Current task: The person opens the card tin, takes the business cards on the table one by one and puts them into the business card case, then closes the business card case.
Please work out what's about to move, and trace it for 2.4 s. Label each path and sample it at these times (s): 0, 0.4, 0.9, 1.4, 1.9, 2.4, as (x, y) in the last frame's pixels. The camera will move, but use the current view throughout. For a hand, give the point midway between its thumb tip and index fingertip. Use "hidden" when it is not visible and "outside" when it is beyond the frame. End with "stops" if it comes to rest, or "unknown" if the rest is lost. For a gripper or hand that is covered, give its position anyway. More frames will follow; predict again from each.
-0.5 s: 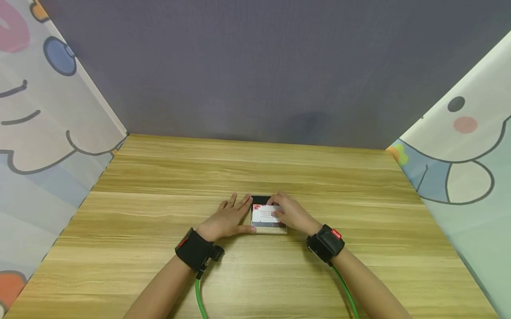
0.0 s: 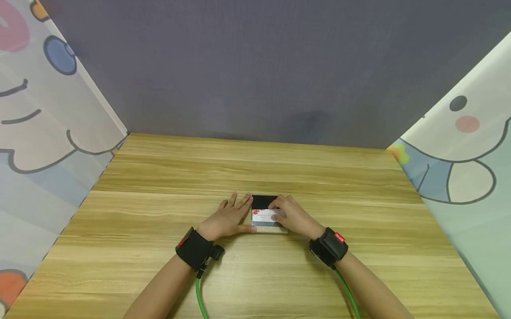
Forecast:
right hand: (270, 217) (273, 225) (273, 228) (278, 221) (280, 214) unknown

